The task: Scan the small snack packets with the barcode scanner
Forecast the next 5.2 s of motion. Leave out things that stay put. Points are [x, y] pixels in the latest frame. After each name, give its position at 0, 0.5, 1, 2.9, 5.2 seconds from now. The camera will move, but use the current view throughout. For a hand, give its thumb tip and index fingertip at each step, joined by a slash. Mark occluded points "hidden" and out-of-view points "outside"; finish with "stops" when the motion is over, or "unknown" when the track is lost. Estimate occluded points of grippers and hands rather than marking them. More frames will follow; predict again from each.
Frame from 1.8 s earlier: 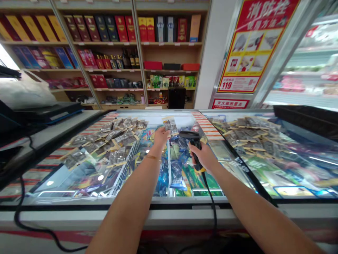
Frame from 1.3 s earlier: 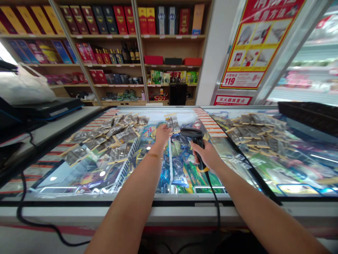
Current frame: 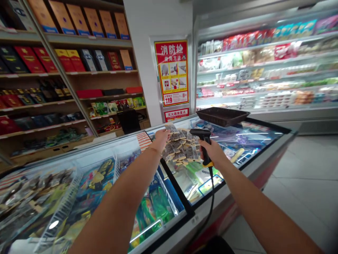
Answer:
black and yellow barcode scanner: [203, 139] [179, 146] [128, 171] [123, 185] [173, 147]
left hand: [171, 128]/[168, 130] [148, 146]/[143, 144] [55, 204]/[48, 194] unknown
right hand: [197, 141]/[202, 144] [172, 149]/[177, 151] [121, 175]/[129, 175] [116, 196]/[126, 193] [165, 152]/[172, 152]

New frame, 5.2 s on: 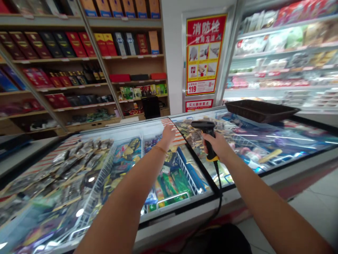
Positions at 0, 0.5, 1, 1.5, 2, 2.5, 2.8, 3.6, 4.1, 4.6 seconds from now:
black and yellow barcode scanner: [207, 132] [155, 150] [159, 152] [159, 152] [158, 153] [158, 154] [151, 157] [148, 161] [186, 146] [266, 139]
small clear snack packet: hidden hidden hidden hidden hidden [122, 148] [124, 146] [140, 147] [151, 147] [223, 142]
left hand: [173, 132]/[169, 129] [113, 157]/[106, 155] [114, 155]/[105, 155] [109, 155]/[99, 154] [110, 154]/[104, 152] [125, 150]/[118, 148] [124, 151]/[122, 145] unknown
right hand: [199, 135]/[204, 137] [149, 154]/[155, 153] [154, 156]/[159, 156] [154, 157]/[158, 157] [154, 158]/[158, 158] [154, 158]/[158, 158] [147, 165]/[152, 163] [145, 170]/[150, 168] [181, 150]/[186, 152] [257, 141]/[258, 143]

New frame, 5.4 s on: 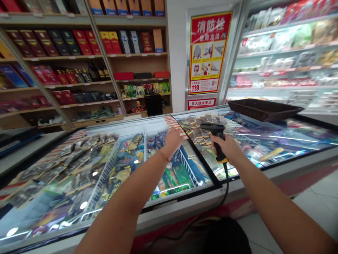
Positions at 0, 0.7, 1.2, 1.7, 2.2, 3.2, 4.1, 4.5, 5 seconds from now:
black and yellow barcode scanner: [216, 134] [155, 144] [162, 144] [155, 151] [155, 151] [219, 135] [213, 132] [163, 138] [163, 144]
small clear snack packet: hidden hidden [144, 146] [142, 143] [139, 139] hidden hidden hidden hidden
left hand: [183, 137]/[181, 134] [90, 176]/[94, 175] [145, 148]/[142, 148] unknown
right hand: [209, 137]/[213, 139] [150, 146]/[155, 146] [156, 147]/[161, 148] [149, 157]/[155, 156] [150, 156]/[156, 157] [212, 138]/[216, 141] [207, 134]/[211, 137] [157, 141]/[162, 142] [158, 148]/[162, 148]

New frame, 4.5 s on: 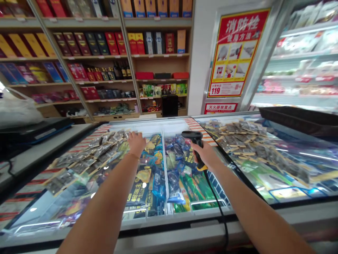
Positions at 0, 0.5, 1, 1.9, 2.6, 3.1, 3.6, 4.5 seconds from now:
black and yellow barcode scanner: [195, 141] [193, 147] [197, 145] [193, 150] [194, 149] [245, 142] [330, 151] [197, 140]
small clear snack packet: hidden [139, 135] [169, 144] [164, 135] [164, 135] [196, 138] [263, 141] hidden
left hand: [145, 138]/[141, 135] [144, 142]/[144, 142] [169, 140]/[163, 137] [164, 139]/[162, 137] [163, 138]/[161, 137] [195, 139]/[190, 136] [260, 144]/[265, 144] [151, 137]/[147, 133]
right hand: [190, 144]/[194, 145] [189, 151]/[192, 152] [191, 150]/[195, 150] [189, 155]/[192, 156] [190, 155]/[193, 155] [237, 145]/[241, 148] [311, 151]/[320, 156] [192, 144]/[196, 145]

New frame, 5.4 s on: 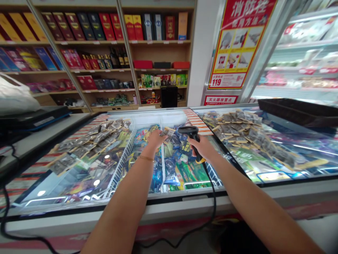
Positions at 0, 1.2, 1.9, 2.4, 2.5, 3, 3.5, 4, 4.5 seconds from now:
black and yellow barcode scanner: [192, 135] [189, 137] [302, 132] [301, 133] [289, 133] [202, 126] [191, 132] [194, 134] [197, 131]
small clear snack packet: [168, 132] hidden [236, 130] hidden hidden hidden hidden hidden hidden
small clear snack packet: hidden hidden hidden hidden hidden hidden [120, 125] [176, 134] [182, 132]
right hand: [187, 140]/[190, 141] [186, 142]/[188, 142] [287, 134]/[295, 137] [288, 136]/[294, 140] [278, 135]/[283, 139] [196, 129]/[201, 132] [185, 137]/[189, 138] [188, 137]/[192, 138] [192, 134]/[195, 136]

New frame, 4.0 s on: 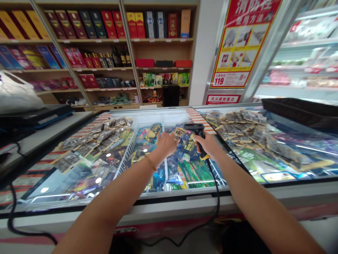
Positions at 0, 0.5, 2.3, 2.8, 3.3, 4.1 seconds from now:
black and yellow barcode scanner: [198, 133] [201, 130] [232, 131] [330, 129] [285, 129] [194, 132]
small clear snack packet: [178, 133] [185, 131] [184, 128] [263, 128] hidden hidden
left hand: [177, 139]/[173, 138] [184, 138]/[180, 132] [177, 127]/[174, 126] [256, 133]/[259, 129] [236, 127]/[234, 125] [137, 129]/[134, 133]
right hand: [192, 136]/[196, 137] [195, 133]/[199, 135] [226, 134]/[230, 137] [313, 130]/[319, 134] [273, 131]/[279, 135] [189, 135]/[193, 137]

